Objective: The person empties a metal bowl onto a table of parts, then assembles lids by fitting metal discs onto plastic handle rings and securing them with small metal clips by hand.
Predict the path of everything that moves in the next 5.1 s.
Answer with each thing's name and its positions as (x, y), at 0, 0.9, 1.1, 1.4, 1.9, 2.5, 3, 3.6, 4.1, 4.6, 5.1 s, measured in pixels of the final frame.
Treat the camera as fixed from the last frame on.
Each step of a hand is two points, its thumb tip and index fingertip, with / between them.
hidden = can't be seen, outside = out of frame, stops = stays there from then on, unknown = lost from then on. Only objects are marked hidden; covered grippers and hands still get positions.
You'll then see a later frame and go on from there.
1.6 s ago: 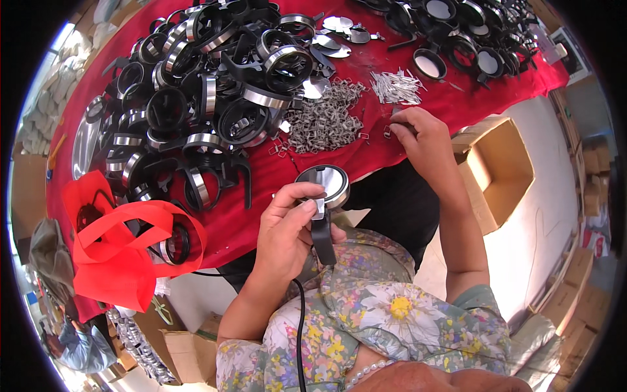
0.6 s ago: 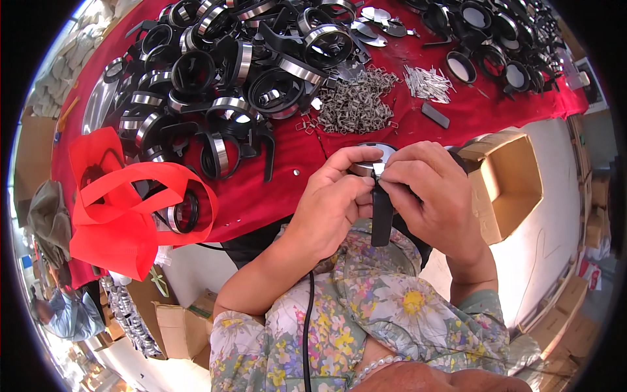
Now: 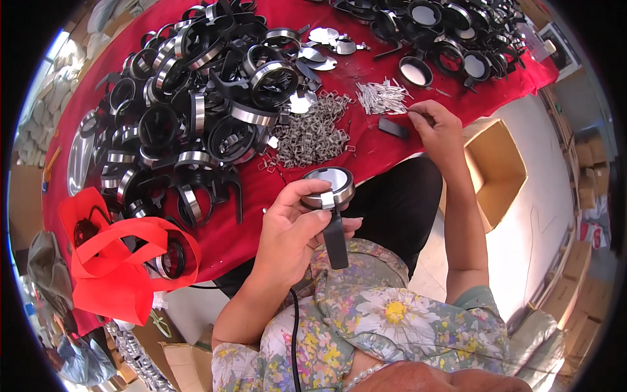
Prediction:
black handled lid with steel disc: (328, 193) (321, 196) (320, 197) (319, 193) (317, 197) (325, 200) (334, 203) (331, 202) (333, 205) (310, 197) (309, 182)
dark gray rectangular block tool: (394, 128) (394, 128) (394, 128) (394, 128) (394, 128) (394, 128) (394, 128) (394, 128) (394, 128) (393, 125) (352, 200)
small metal hinge pin: hidden hidden hidden hidden (345, 206) (341, 204) (347, 220) (340, 217) hidden hidden hidden
left hand: (322, 212)/(327, 182) (314, 213)/(317, 186) (315, 213)/(317, 186) (314, 212)/(316, 185) (310, 215)/(313, 191) (320, 218)/(322, 195) (324, 220)/(327, 196) (323, 219)/(325, 196) (332, 226)/(334, 203) (302, 222)/(305, 192) (318, 219)/(312, 187)
right hand: (412, 112)/(412, 108) (403, 106)/(403, 102) (405, 102)/(406, 96) (365, 186)/(357, 176) (348, 191)/(351, 193) (354, 215)/(346, 196) (354, 229)/(357, 213) (347, 225)/(351, 213) (350, 230)/(352, 213) (397, 125)/(400, 117) (355, 204)/(347, 193)

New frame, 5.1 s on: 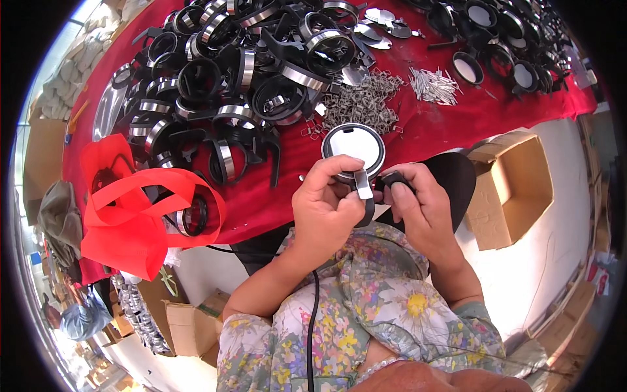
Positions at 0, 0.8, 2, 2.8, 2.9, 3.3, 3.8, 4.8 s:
black handled lid with steel disc: (354, 155) (368, 154) (355, 107) hidden hidden hidden hidden hidden
dark gray rectangular block tool: (394, 181) (405, 193) hidden (390, 41) (388, 44) (403, 36) (453, 86) (400, 141)
black handle ring with steel band: hidden hidden hidden (281, 99) (281, 99) (281, 99) (279, 99) (273, 130)
steel disc with thumb tab: hidden hidden hidden hidden hidden (381, 42) (425, 91) (437, 104)
left hand: (356, 194)/(357, 160) (381, 202)/(375, 158) (336, 145)/(325, 118) (315, 158)/(315, 135) (318, 157)/(319, 135) (311, 153)/(312, 134) (298, 130)/(286, 109) (229, 158)/(259, 125)
right hand: (396, 186)/(390, 174) (381, 200)/(396, 173) (396, 131)/(394, 108) (377, 43)/(381, 35) (375, 49)/(380, 43) (387, 32)/(396, 34) (438, 83)/(436, 85) (364, 137)/(359, 91)

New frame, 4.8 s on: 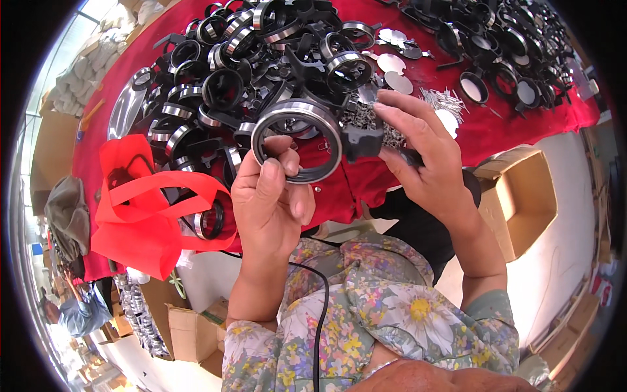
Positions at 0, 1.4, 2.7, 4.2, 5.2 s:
dark gray rectangular block tool: (411, 157) (420, 214) (460, 199) (426, 135) (435, 137)
black handle ring with steel band: (297, 142) (381, 158) (391, 180) (354, 180) (386, 182)
steel disc with thumb tab: (444, 123) (375, 144) (393, 180) (355, 177) (388, 175)
left hand: (257, 165)/(284, 137) (387, 196)/(381, 164) (386, 202)/(389, 191) (343, 186)/(347, 183) (377, 193)/(386, 174)
right hand: (378, 152)/(376, 110) (397, 200)/(400, 173) (424, 190)/(436, 161) (411, 154)/(413, 144) (410, 210)/(409, 199)

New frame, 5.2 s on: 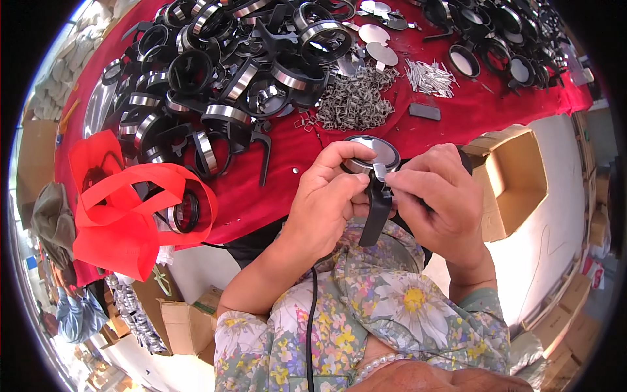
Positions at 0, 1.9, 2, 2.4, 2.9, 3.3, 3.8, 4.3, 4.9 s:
black handle ring with steel band: (371, 161) (360, 153) (360, 153) (359, 155) (361, 159) (363, 158) (372, 158) (370, 164) (369, 170)
steel disc with thumb tab: (372, 153) (362, 145) (362, 145) (361, 147) (364, 152) (366, 149) (374, 151) (372, 156) (372, 163)
small metal hinge pin: hidden hidden hidden hidden hidden (446, 95) (385, 182) (377, 185) hidden
left hand: (361, 173)/(371, 152) (353, 182)/(356, 149) (352, 182)/(355, 149) (348, 183)/(352, 148) (351, 186)/(355, 153) (352, 181)/(356, 150) (360, 180)/(362, 152) (359, 185)/(361, 157) (350, 199)/(363, 157)
right hand: (399, 191)/(397, 180) (440, 98)/(441, 94) (440, 99)/(441, 94) (447, 96)/(447, 91) (442, 98)/(445, 95) (452, 99)/(450, 97) (386, 191)/(395, 176) (383, 194)/(387, 181) (404, 169)/(411, 139)

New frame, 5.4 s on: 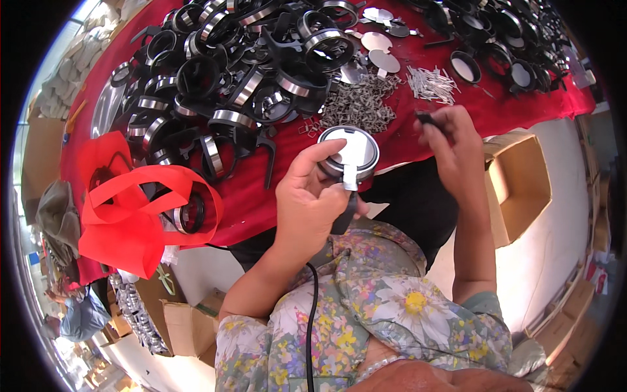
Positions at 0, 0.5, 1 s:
dark gray rectangular block tool: (429, 122) (383, 176) (396, 184)
black handle ring with steel band: (347, 155) (346, 143) (359, 149)
left hand: (342, 188)/(341, 141) (362, 192)/(337, 143) (372, 197)/(320, 137)
right hand: (425, 128)/(426, 122) (383, 185)/(375, 172) (369, 194)/(383, 171)

